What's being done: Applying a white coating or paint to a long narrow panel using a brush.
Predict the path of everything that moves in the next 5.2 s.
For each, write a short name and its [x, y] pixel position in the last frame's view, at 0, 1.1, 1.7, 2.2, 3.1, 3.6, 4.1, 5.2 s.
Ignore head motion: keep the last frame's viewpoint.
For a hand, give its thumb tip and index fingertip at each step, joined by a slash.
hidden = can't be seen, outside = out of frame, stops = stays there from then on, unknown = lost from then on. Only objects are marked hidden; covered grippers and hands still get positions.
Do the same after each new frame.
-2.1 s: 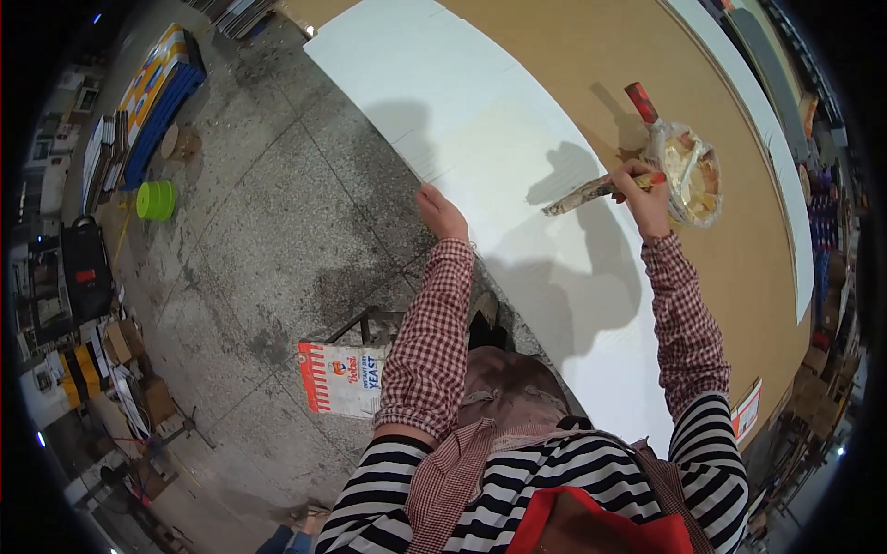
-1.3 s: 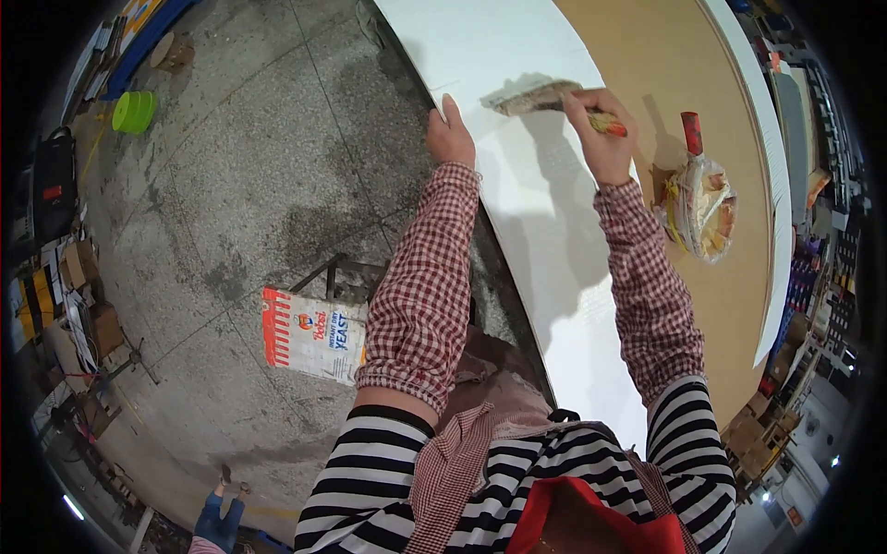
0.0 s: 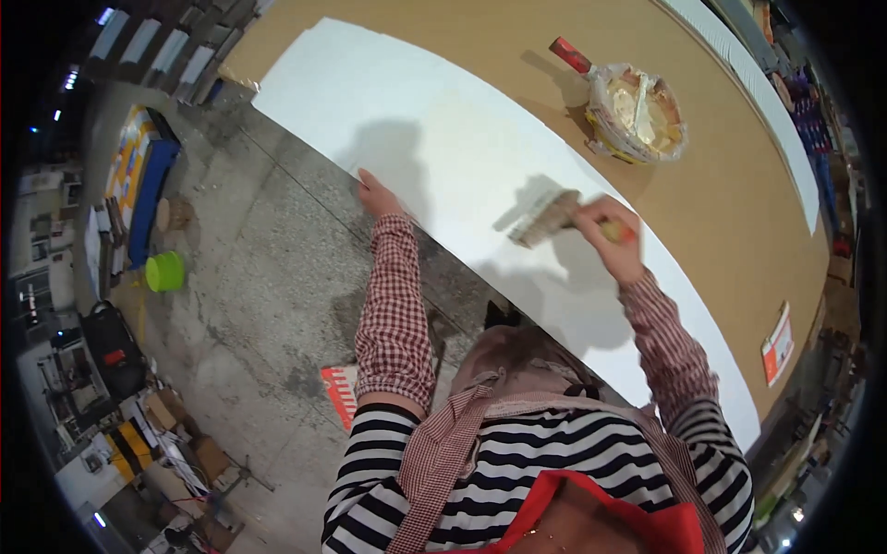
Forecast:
wide paint brush with red-tipped handle: [565, 216] [698, 416] [705, 428] [702, 441] [749, 256] [733, 238] [751, 248] [685, 263]
plastic-lined paint pot with red handle: [635, 114] [663, 182] [715, 246] [706, 240] [720, 263] stops
left hand: [358, 170]/[373, 173] [593, 159]/[593, 147] [668, 218]/[668, 195] [657, 212]/[660, 193] [455, 360]/[444, 338] [442, 366]/[425, 346] [440, 368]/[418, 350] [419, 239]/[396, 232]
right hand: [578, 222]/[583, 223] [702, 432]/[698, 431] [710, 451]/[709, 444] [703, 466]/[707, 459] [767, 247]/[768, 248] [743, 232]/[751, 237] [772, 242]/[768, 240] [727, 279]/[716, 264]

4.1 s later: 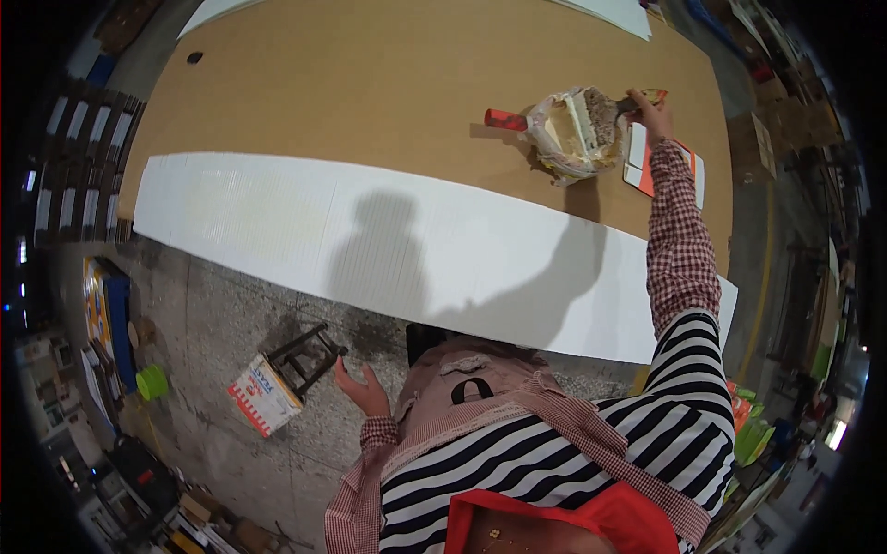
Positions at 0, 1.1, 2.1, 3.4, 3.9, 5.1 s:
wide paint brush with red-tipped handle: [614, 109] [525, 157] [532, 241] [348, 221] [368, 193] [396, 205]
left hand: [363, 366]/[338, 358] [297, 264]/[280, 267] [296, 265]/[278, 270] [275, 259]/[286, 257] [278, 263]/[285, 260] [262, 260]/[272, 262]
right hand: [631, 91]/[629, 93] [573, 144]/[554, 138] [540, 233]/[545, 233] [353, 218]/[361, 214] [376, 178]/[383, 177] [399, 191]/[406, 190]

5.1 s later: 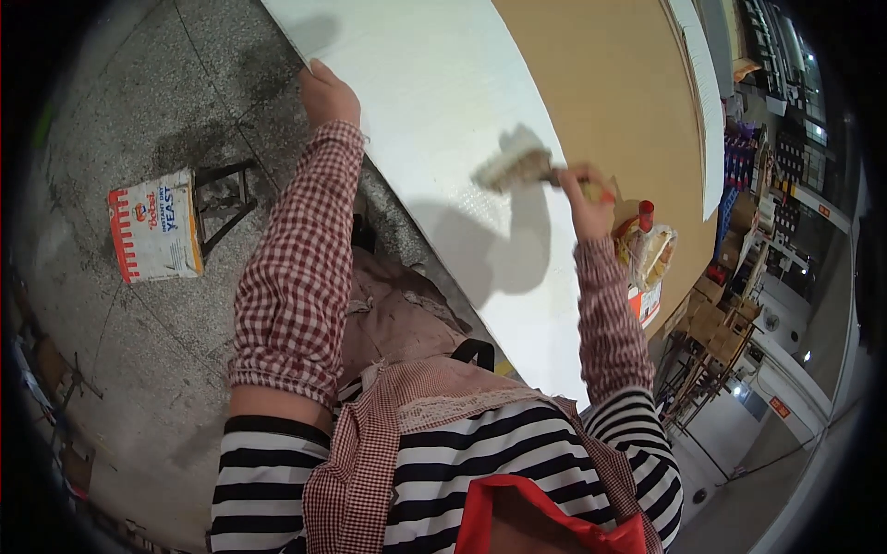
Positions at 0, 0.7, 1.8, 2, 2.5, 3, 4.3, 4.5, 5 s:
wide paint brush with red-tipped handle: [538, 172] [515, 74] [516, 84] [509, 50] [528, 108] [516, 114] [443, 89] [475, 163] [493, 188]
left hand: [315, 61]/[313, 71] [320, 63]/[319, 71] [318, 69]/[320, 78] [322, 64]/[326, 73] [319, 63]/[319, 71] [345, 102]/[334, 95] [363, 118]/[346, 106] unknown
right hand: [558, 169]/[560, 173] [541, 76]/[543, 86] [545, 63]/[543, 72] [546, 48]/[546, 59] [562, 109]/[559, 117] [557, 108]/[555, 113] [456, 98]/[470, 97] [484, 159]/[495, 158] [509, 184]/[516, 185]

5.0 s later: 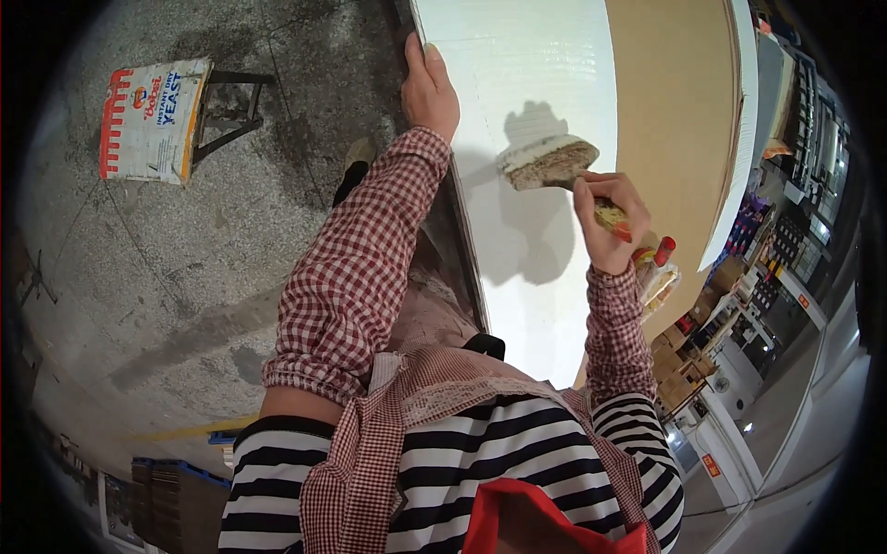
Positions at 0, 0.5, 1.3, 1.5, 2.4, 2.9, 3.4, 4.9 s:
wide paint brush with red-tipped handle: [565, 175] [555, 94] [575, 185] [561, 141] [575, 238] [572, 275] [559, 300] [584, 134]
left hand: [435, 52]/[413, 34] [450, 98]/[427, 72] [452, 96]/[429, 72] [453, 94]/[431, 68] [467, 155]/[441, 125] [465, 156]/[440, 125] [457, 150]/[434, 120] [453, 54]/[429, 33]
right hand: [584, 177]/[590, 180] [574, 108]/[584, 114] [584, 202]/[591, 205] [574, 169]/[581, 172] [580, 256]/[585, 257] [577, 290]/[581, 292] [568, 309]/[572, 311] [596, 153]/[598, 157]

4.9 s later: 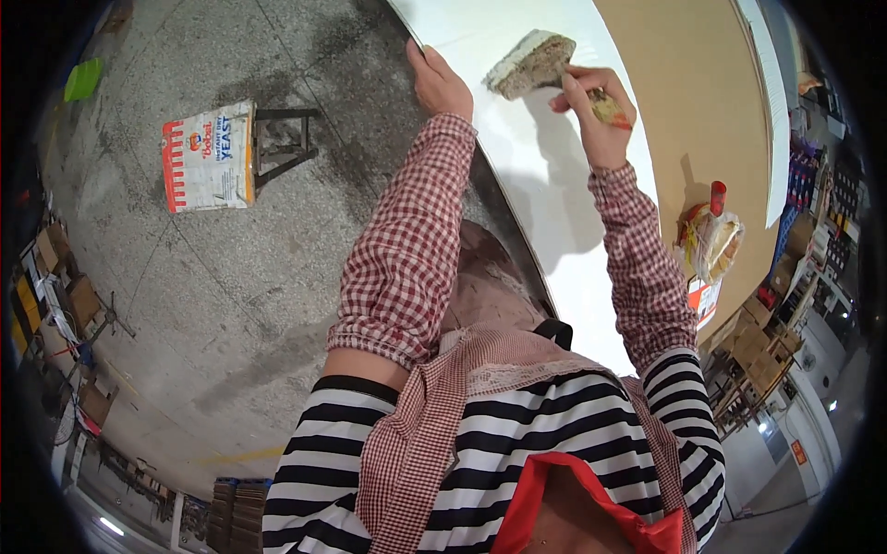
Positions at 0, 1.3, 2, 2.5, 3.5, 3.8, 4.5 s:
wide paint brush with red-tipped handle: [554, 75] [657, 135] [637, 129] [644, 160] [645, 219] [644, 202] [653, 192]
left hand: [431, 50]/[410, 40] [410, 36]/[403, 41] [411, 38]/[401, 43] [407, 38]/[396, 41] [400, 59]/[378, 60] [459, 126]/[435, 122] [464, 129]/[447, 123]
right hand: [571, 87]/[577, 91] [694, 148]/[679, 142] [657, 135]/[653, 140] [664, 163]/[660, 170] [669, 225]/[664, 228] [665, 209]/[659, 213] [670, 193]/[666, 195]

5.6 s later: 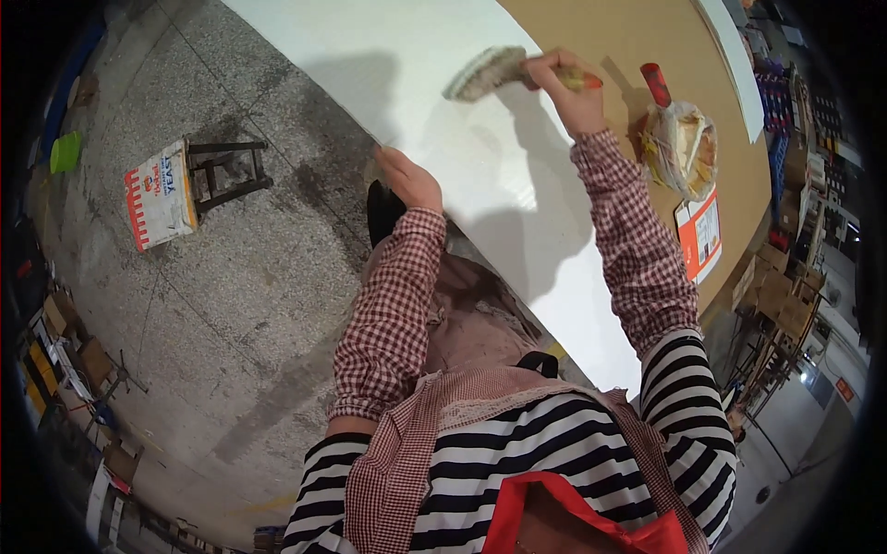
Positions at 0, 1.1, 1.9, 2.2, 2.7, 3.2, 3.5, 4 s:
wide paint brush with red-tipped handle: [516, 71] [581, 131] [492, 131] [555, 217] [537, 214] [557, 232] [544, 191] [574, 202]
left hand: [387, 148]/[378, 147] [388, 148]/[379, 146] [430, 183]/[418, 172] stops
right hand: [537, 75]/[537, 79] [607, 129]/[603, 136] [499, 139]/[514, 134] [563, 212]/[570, 214] [549, 212]/[556, 213] [573, 248]/[578, 247] [564, 214]/[569, 214] [588, 205]/[595, 209]

